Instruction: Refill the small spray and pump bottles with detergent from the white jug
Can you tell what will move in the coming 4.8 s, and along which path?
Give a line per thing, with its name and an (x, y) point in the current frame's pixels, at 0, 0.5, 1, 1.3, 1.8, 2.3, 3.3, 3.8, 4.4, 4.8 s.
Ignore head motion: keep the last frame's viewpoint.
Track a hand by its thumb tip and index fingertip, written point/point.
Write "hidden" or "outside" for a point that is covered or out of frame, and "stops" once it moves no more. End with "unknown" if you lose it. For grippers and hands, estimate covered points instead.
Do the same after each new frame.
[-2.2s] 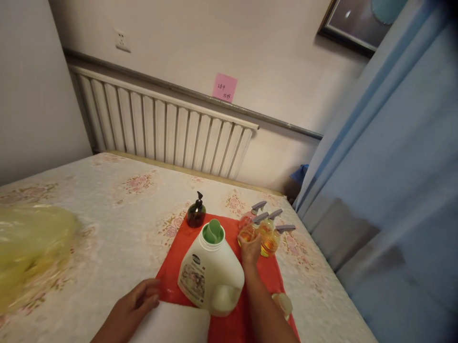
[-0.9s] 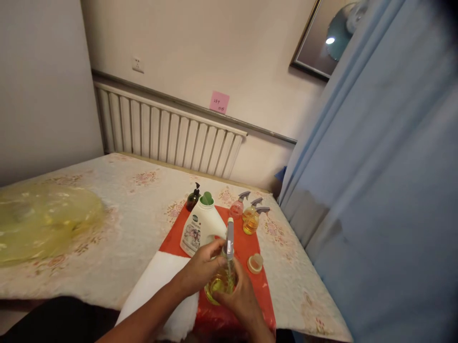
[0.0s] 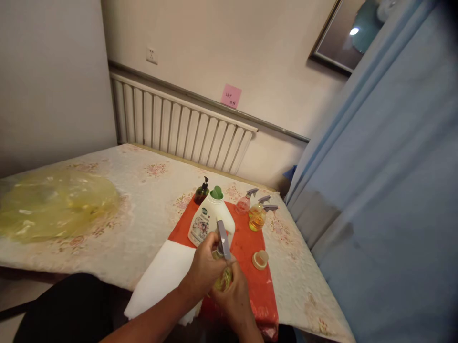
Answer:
yellow ribbed spray bottle body: (223, 276) (216, 279) (214, 278) (216, 275) (218, 275) (220, 273) (231, 217) (235, 197) stops
gray spray head with pale yellow trigger: (223, 241) (222, 239) (218, 232) (214, 214) (197, 205) (187, 203) (176, 219) stops
left hand: (231, 258)/(226, 247) (227, 263)/(224, 245) (225, 252)/(224, 237) (221, 234)/(222, 223) (210, 220)/(211, 213) (195, 213)/(199, 210) (173, 226)/(182, 222) stops

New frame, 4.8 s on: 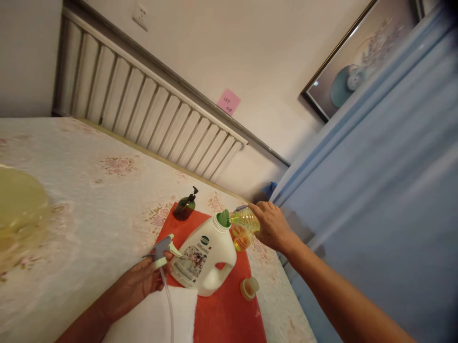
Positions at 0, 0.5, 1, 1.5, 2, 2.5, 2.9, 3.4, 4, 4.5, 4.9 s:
yellow ribbed spray bottle body: (246, 220) (247, 218) (246, 217) (246, 216) (245, 216) (245, 220) (247, 234) (246, 298) (238, 312) (233, 323) (233, 333)
gray spray head with pale yellow trigger: (163, 249) (162, 249) (162, 250) (162, 251) (162, 251) (159, 255) (153, 256) (194, 226) (232, 258) (240, 282) (237, 280)
left hand: (161, 263)/(168, 254) (160, 263)/(169, 254) (160, 262)/(170, 253) (159, 263)/(170, 255) (160, 263)/(170, 255) (156, 267)/(166, 259) (158, 270)/(163, 261) (208, 241)/(206, 230) (245, 282)/(239, 260) (251, 312)/(253, 286) (248, 315)/(248, 285)
right hand: (258, 228)/(248, 207) (258, 225)/(248, 205) (264, 220)/(249, 202) (262, 218)/(245, 201) (254, 216)/(242, 201) (256, 225)/(242, 205) (247, 245)/(246, 218) (243, 315)/(246, 274) (237, 334)/(238, 281) outside/(234, 290) outside/(229, 301)

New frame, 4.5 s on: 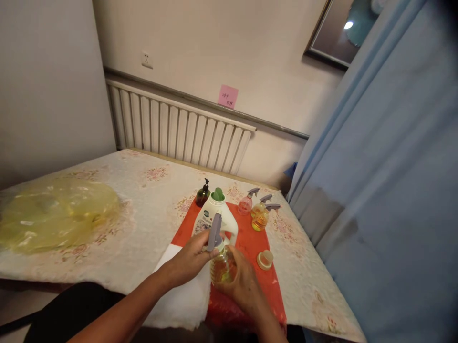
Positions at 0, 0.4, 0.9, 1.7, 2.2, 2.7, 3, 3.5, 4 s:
yellow ribbed spray bottle body: (223, 267) (220, 270) (214, 273) (180, 252) (200, 276) (204, 279) (203, 285) (201, 284) (197, 287)
gray spray head with pale yellow trigger: (215, 232) (214, 232) (212, 233) (178, 217) (197, 234) (200, 233) stops
left hand: (220, 250)/(227, 236) (219, 253)/(226, 237) (218, 260)/(224, 239) (187, 237)/(191, 225) (204, 260)/(209, 237) (207, 248)/(212, 236) (202, 249)/(209, 241) (203, 247)/(207, 237) (200, 248)/(208, 231)
right hand: (219, 281)/(226, 246) (215, 286)/(218, 251) (211, 289)/(217, 245) (201, 301)/(210, 258) (197, 292)/(210, 255) (201, 294)/(213, 256) (200, 299)/(211, 260) (198, 299)/(209, 258) (196, 300)/(202, 263)

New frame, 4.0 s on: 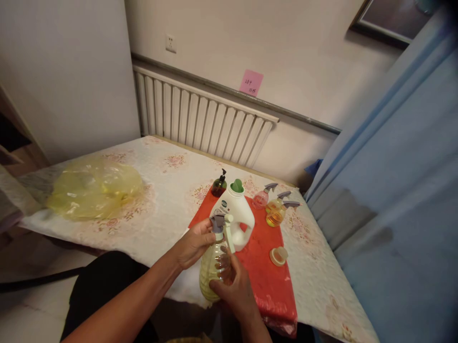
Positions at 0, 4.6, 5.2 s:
yellow ribbed spray bottle body: (215, 272) (214, 191) (214, 191)
gray spray head with pale yellow trigger: (220, 224) (216, 176) (216, 176)
yellow ribbed spray bottle body: (275, 214) hidden (242, 285)
gray spray head with pink trigger: (291, 205) hidden (268, 251)
left hand: (221, 236)/(228, 221) (235, 241)/(237, 236) (265, 264)/(264, 257)

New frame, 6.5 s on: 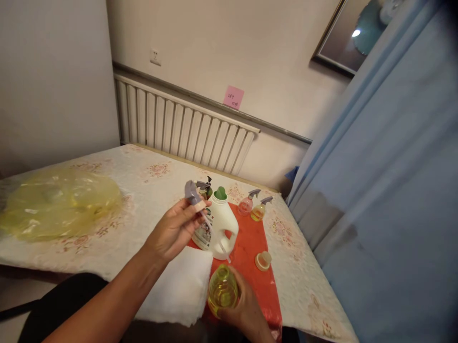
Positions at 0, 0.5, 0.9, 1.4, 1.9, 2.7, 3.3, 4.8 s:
yellow ribbed spray bottle body: (223, 291) (244, 265) (250, 220) (241, 202) (238, 199) (239, 197) (239, 195) (235, 191)
gray spray head with pink trigger: (193, 194) (171, 206) (171, 215) stops
left hand: (202, 206)/(203, 200) (176, 216)/(175, 210) (174, 225)/(176, 214) (173, 224)/(172, 212) (173, 224)/(175, 215) stops
right hand: (217, 311)/(219, 272) (241, 280)/(242, 248) (248, 231)/(250, 209) (242, 212)/(240, 194) (244, 207)/(238, 190) (243, 206)/(240, 188) (249, 202)/(240, 187) (249, 193)/(237, 181)

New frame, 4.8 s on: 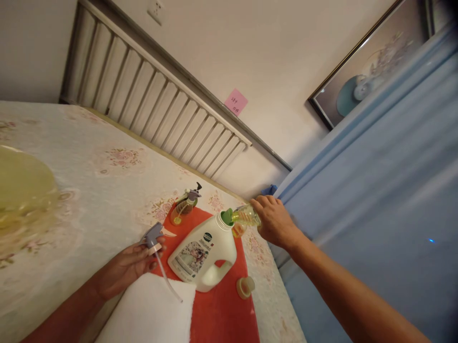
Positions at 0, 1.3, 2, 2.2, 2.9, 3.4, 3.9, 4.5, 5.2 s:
yellow ribbed spray bottle body: (247, 216) (246, 218) (231, 299) (227, 303) (229, 314) (230, 326) (222, 333) outside (188, 282)
gray spray head with pink trigger: (153, 236) (153, 236) (161, 223) (183, 221) (237, 274) (232, 283) (227, 283) (231, 288) (182, 242)
left hand: (154, 250)/(161, 238) (152, 251)/(160, 239) (169, 239)/(170, 229) (190, 238)/(191, 225) (251, 295)/(243, 276) (242, 304)/(240, 287) (239, 304)/(234, 282) (238, 315)/(233, 277) (189, 287)/(192, 264)
right hand: (265, 222)/(250, 204) (260, 227)/(247, 207) (230, 313)/(231, 280) (226, 319)/(229, 281) (226, 336)/(229, 288) outside/(226, 303) outside/(219, 302) outside/(211, 312) outside/(199, 303)

